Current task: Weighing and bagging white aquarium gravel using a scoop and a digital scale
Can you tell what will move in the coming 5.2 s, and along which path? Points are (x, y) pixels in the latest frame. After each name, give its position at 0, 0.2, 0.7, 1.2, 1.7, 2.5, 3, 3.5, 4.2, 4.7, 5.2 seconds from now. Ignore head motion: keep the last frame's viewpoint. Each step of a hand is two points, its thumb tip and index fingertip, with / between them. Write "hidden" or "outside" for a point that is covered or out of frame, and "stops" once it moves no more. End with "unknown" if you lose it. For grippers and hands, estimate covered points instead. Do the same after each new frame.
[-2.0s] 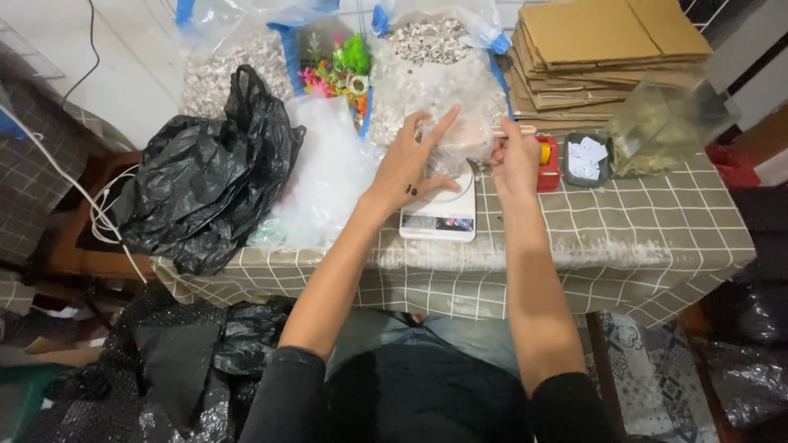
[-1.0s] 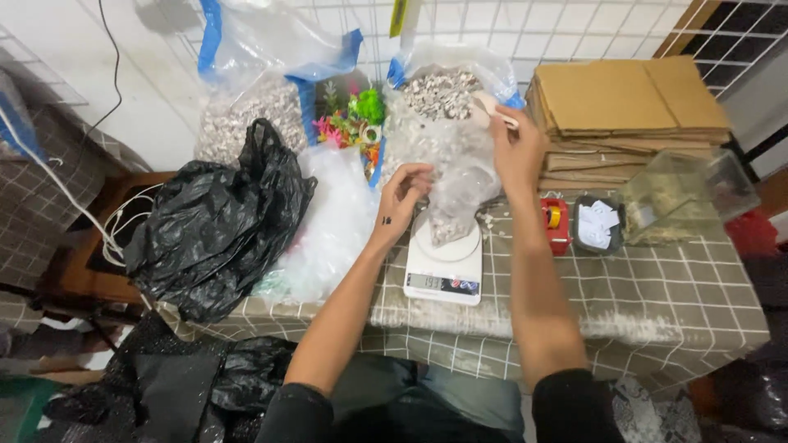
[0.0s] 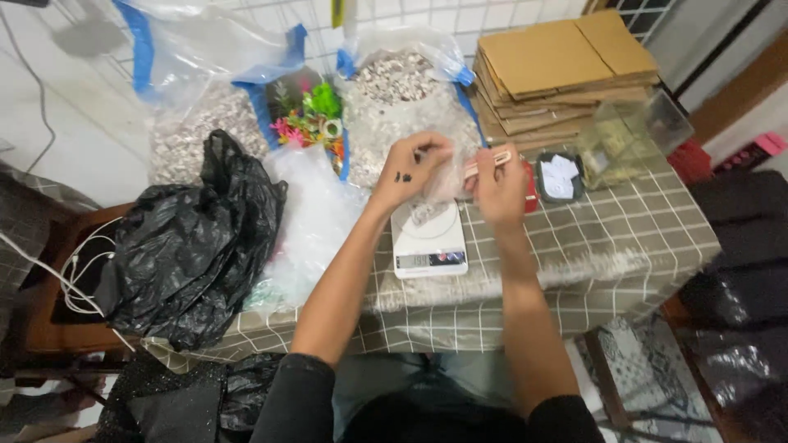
pale pink plastic scoop: (470, 167) (482, 163) (473, 175) (494, 159) (529, 141) (463, 71) (522, 121) (483, 164) (480, 173) (477, 173) (466, 180)
left hand: (453, 149)/(455, 144) (466, 148)/(468, 137) (432, 213)/(424, 179) (429, 211)/(424, 185) (408, 159)/(410, 130) (386, 154)/(395, 140) (397, 157)/(405, 150) (419, 161)/(432, 155) (447, 152)/(450, 142) (434, 212)/(418, 186) (431, 217)/(422, 183)
right hand: (483, 148)/(478, 162) (494, 142)/(493, 154) (494, 149)/(489, 155) (528, 139)/(521, 151) (573, 130)/(567, 139) (466, 79)/(471, 61) (563, 118)/(548, 117) (516, 140)/(497, 157) (503, 147)/(490, 162) (497, 145)/(483, 161) (484, 149)/(471, 164)

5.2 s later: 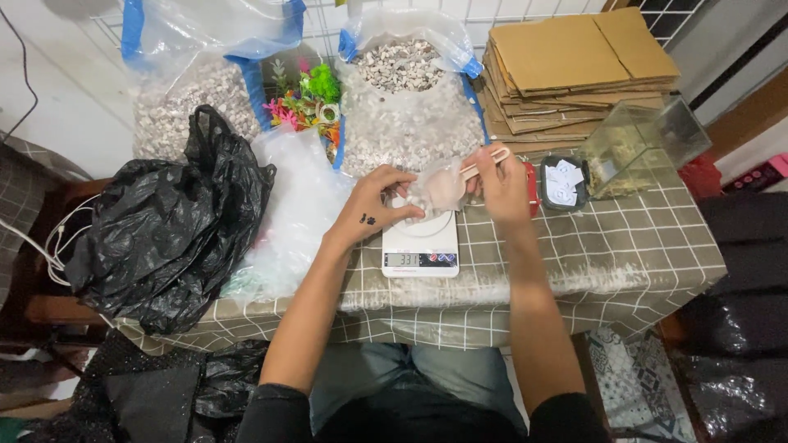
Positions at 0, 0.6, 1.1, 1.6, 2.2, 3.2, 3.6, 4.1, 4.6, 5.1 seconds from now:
pale pink plastic scoop: (461, 178) (456, 181) (462, 176) (459, 176) (527, 149) (482, 66) (497, 96) (506, 106) (499, 115) (492, 117)
small clear plastic bag of gravel: (430, 192) (426, 190) (433, 189) (436, 187) (440, 184) (446, 182) (446, 182) (446, 181) (436, 175) (441, 190)
left hand: (421, 215)/(415, 178) (423, 215)/(415, 168) (427, 212)/(418, 169) (433, 207)/(425, 166) (414, 182)/(414, 168) (395, 120)/(401, 127) (393, 119)/(397, 113) (453, 189)/(448, 142) (438, 156)/(441, 161) (370, 112)/(383, 122)
right hand: (482, 148)/(467, 162) (477, 168)/(465, 171) (490, 153)/(478, 165) (481, 159)/(468, 157) (571, 131)/(553, 142) (511, 57)/(500, 58) (545, 89)/(528, 93) (551, 105)/(535, 104) (543, 109)/(523, 111) (539, 108)/(517, 112)

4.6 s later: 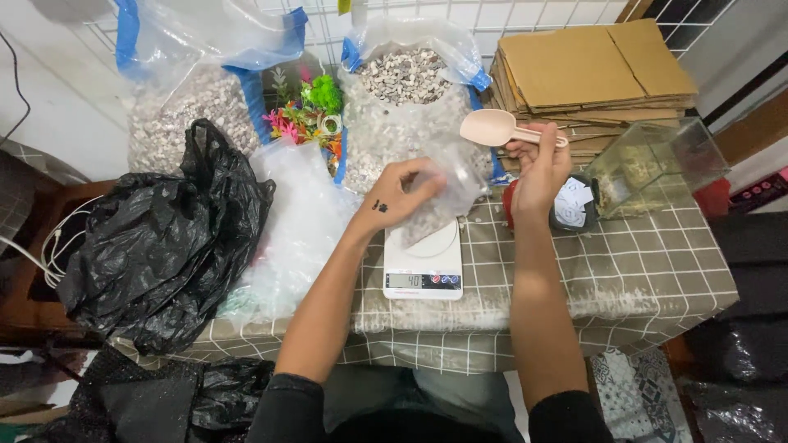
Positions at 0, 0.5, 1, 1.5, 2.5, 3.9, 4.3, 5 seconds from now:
pale pink plastic scoop: (507, 130) (500, 133) (541, 185) (542, 213) (527, 220) (543, 195) (537, 207) (495, 214)
small clear plastic bag of gravel: (441, 194) (445, 210) (445, 210) (444, 212) (422, 220) (426, 230) (426, 230) (439, 233)
left hand: (444, 177)/(446, 181) (373, 129)/(387, 139) (379, 129)/(391, 142) (456, 194)/(461, 167) (411, 173)/(442, 154) (426, 200)/(431, 177) (398, 240)/(387, 208) (437, 216)/(427, 204)
right hand: (554, 127)/(533, 127) (549, 125)/(526, 128) (594, 157)/(570, 174) (594, 191)/(558, 206) (563, 192)/(542, 208) (605, 193)/(586, 196) (600, 201)/(583, 212) (536, 195)/(522, 204)

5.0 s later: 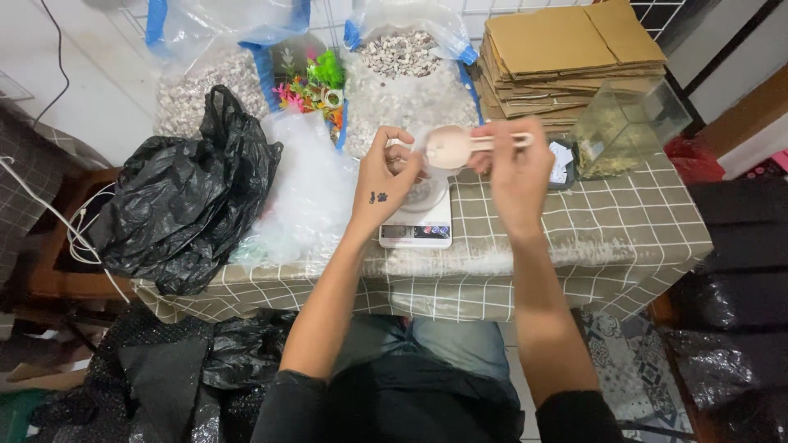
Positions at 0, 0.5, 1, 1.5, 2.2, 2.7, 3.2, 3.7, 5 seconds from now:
pale pink plastic scoop: (468, 145) (504, 143) (533, 134) (514, 146) (477, 163) (485, 168) (518, 181) (469, 85) (514, 100)
left hand: (420, 154)/(412, 145) (409, 155)/(398, 149) (386, 166)/(385, 157) (446, 187)/(453, 169) (416, 154)/(417, 153) (387, 145)/(395, 140) (380, 147)/(387, 143) (385, 108)/(390, 101) (354, 124)/(362, 113)
right hand: (501, 123)/(492, 135) (559, 144)/(546, 142) (569, 135)/(563, 137) (549, 141)/(538, 144) (497, 157)/(490, 161) (512, 161)/(505, 166) (543, 154)/(534, 170) (495, 76)/(483, 81) (568, 80)/(553, 91)

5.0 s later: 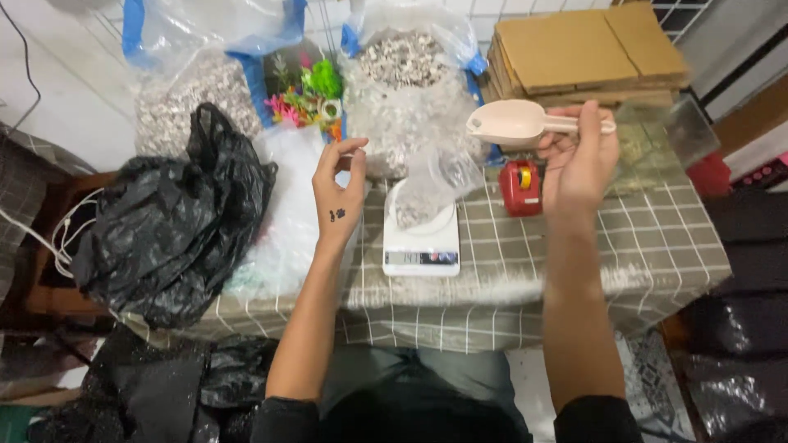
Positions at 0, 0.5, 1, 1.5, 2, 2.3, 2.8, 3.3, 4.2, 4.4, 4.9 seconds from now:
pale pink plastic scoop: (532, 123) (514, 150) (511, 149) (522, 158) (506, 159) (495, 159) (538, 134) (514, 136) (402, 23) (383, 5) outside
left hand: (358, 152)/(367, 140) (361, 169)/(368, 158) (358, 174)/(368, 164) (363, 178)/(374, 169) (365, 181)/(375, 171) (367, 183)/(377, 173) (358, 173)/(368, 166) (335, 133)/(344, 124) (382, 15)/(384, 15) outside outside
right hand: (594, 105)/(576, 115) (577, 137)/(562, 145) (573, 140)/(560, 146) (587, 153)/(568, 158) (569, 148)/(550, 155) (549, 152)/(536, 157) (602, 143)/(584, 146) (564, 128)/(553, 136) (407, 9)/outside (391, 29)/outside (398, 9)/outside

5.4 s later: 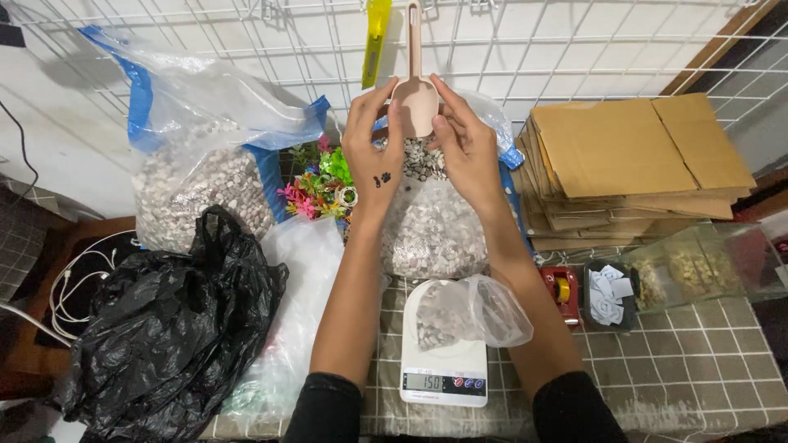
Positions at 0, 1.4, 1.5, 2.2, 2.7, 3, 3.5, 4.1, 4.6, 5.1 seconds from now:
pale pink plastic scoop: (415, 86) (413, 82) (418, 70) stops
small clear plastic bag of gravel: (469, 314) (469, 314) (469, 314) (456, 311) (461, 262) (432, 236) (452, 250) (452, 281) (441, 302) (437, 281)
left hand: (394, 104)/(395, 81) (399, 107)/(387, 74) (397, 107)/(387, 77) (428, 247)/(426, 250) (461, 297)/(450, 287) (438, 257)/(437, 256) (441, 266)/(449, 261) (429, 292)/(418, 285) (420, 312)/(429, 262) (381, 247)/(370, 223)
right hand: (434, 117)/(434, 79) (436, 123)/(446, 81) (457, 118)/(465, 79) (472, 348)/(463, 281) (536, 240)/(508, 234) (449, 264)/(456, 249) (483, 271)/(478, 271) (480, 270)/(475, 277) (456, 285)/(456, 282) (454, 297)/(455, 291)

